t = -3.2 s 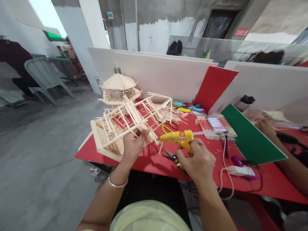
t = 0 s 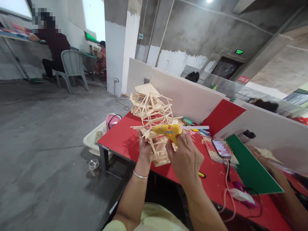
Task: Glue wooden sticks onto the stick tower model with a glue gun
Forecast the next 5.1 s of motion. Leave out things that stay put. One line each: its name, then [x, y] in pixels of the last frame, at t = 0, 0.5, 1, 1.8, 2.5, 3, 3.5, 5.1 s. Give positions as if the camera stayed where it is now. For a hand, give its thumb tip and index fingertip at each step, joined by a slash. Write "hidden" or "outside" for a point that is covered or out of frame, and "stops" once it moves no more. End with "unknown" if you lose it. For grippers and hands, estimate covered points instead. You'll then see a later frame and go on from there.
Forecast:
yellow hot glue gun: [170, 131] [172, 132] [173, 134] [172, 137] [177, 138] [177, 139] [176, 140] [192, 153]
left hand: [140, 127]/[147, 130] [146, 127]/[151, 131] [140, 129]/[145, 135] [142, 129]/[148, 128] [143, 129]/[149, 129] [143, 129]/[148, 137] [144, 129]/[150, 133] [141, 129]/[149, 128]
right hand: [172, 139]/[177, 132] [173, 140]/[179, 134] [174, 142]/[178, 138] [174, 145]/[177, 141] [177, 147]/[179, 142] [178, 149]/[179, 144] [177, 149]/[178, 145] [192, 154]/[191, 157]

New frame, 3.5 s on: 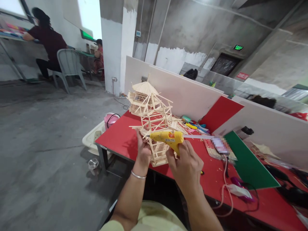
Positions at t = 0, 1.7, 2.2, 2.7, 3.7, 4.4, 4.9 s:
wooden stick tower model with open roof frame: [156, 125] [148, 121] [152, 124] stops
yellow hot glue gun: [170, 138] [189, 150] [191, 152] [195, 155] stops
left hand: [141, 128]/[147, 132] [138, 128]/[147, 127] [145, 133]/[150, 130] [150, 136]/[151, 138] [166, 138]/[167, 140] [166, 137]/[164, 143] [164, 146]/[167, 144]
right hand: [173, 147]/[174, 143] [190, 151]/[189, 155] [190, 150]/[188, 149] [170, 147]/[172, 143] [168, 143]/[168, 142] [169, 143]/[168, 141] [175, 144]/[173, 139]

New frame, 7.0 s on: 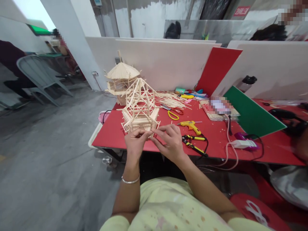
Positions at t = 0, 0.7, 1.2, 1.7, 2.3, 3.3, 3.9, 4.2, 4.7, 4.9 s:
left hand: [150, 131]/[150, 133] [156, 138]/[159, 132] [151, 133]/[148, 142] [159, 135]/[163, 140] [154, 138]/[153, 144] [134, 131]/[131, 127] [140, 133]/[139, 131] [148, 136]/[145, 130] [127, 129]/[126, 128] [128, 126]/[126, 122]
right hand: [154, 137]/[153, 131] [159, 135]/[157, 133] [172, 129]/[175, 138] [162, 138]/[158, 135] [166, 134]/[172, 144] [153, 128]/[153, 124] [157, 123]/[156, 122] [159, 119]/[159, 119] [159, 125]/[158, 121] [157, 126]/[157, 120]

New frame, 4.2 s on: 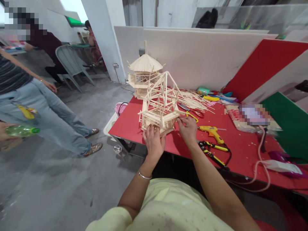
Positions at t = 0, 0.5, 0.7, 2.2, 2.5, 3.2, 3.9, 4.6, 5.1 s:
left hand: [164, 135]/[161, 128] [143, 124]/[143, 122] [145, 121]/[143, 117] [146, 122]/[143, 120] [145, 123]/[143, 120] [174, 135]/[175, 139] [180, 140]/[179, 142] [181, 147]/[180, 150] [152, 133]/[150, 139]
right hand: [178, 119]/[177, 119] [177, 125]/[177, 121] [175, 126]/[175, 119] [181, 121]/[183, 123] [180, 119]/[185, 120] [176, 142]/[179, 146] [177, 129]/[175, 129] [182, 139]/[179, 141] [175, 142]/[175, 142]

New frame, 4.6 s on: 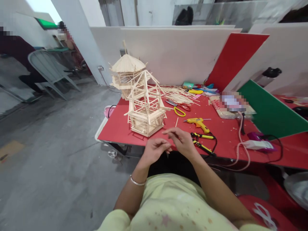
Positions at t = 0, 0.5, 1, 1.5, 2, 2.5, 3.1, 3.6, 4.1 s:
left hand: [168, 142]/[168, 145] [139, 132]/[139, 139] [149, 140]/[148, 141] [127, 138]/[124, 146] [127, 131]/[129, 138] [138, 134]/[139, 131] [145, 139]/[146, 132] [150, 141]/[152, 135] [147, 137]/[147, 146]
right hand: [169, 134]/[166, 136] [162, 138]/[162, 139] [155, 137]/[153, 133] [157, 134]/[162, 142] [159, 130]/[158, 130] [155, 133]/[153, 133] [148, 138]/[144, 135] [153, 137]/[151, 136] [155, 139]/[156, 142]

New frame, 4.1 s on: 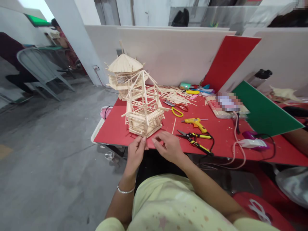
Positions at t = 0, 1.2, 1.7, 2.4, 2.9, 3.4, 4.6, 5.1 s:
left hand: [146, 138]/[146, 147] [138, 136]/[139, 141] [137, 137]/[138, 143] [137, 137]/[138, 140] [130, 133]/[129, 132] [132, 132]/[126, 126] [132, 131]/[129, 125] [132, 133]/[129, 128]
right hand: [154, 140]/[155, 143] [151, 142]/[151, 144] [165, 162]/[162, 157] unknown

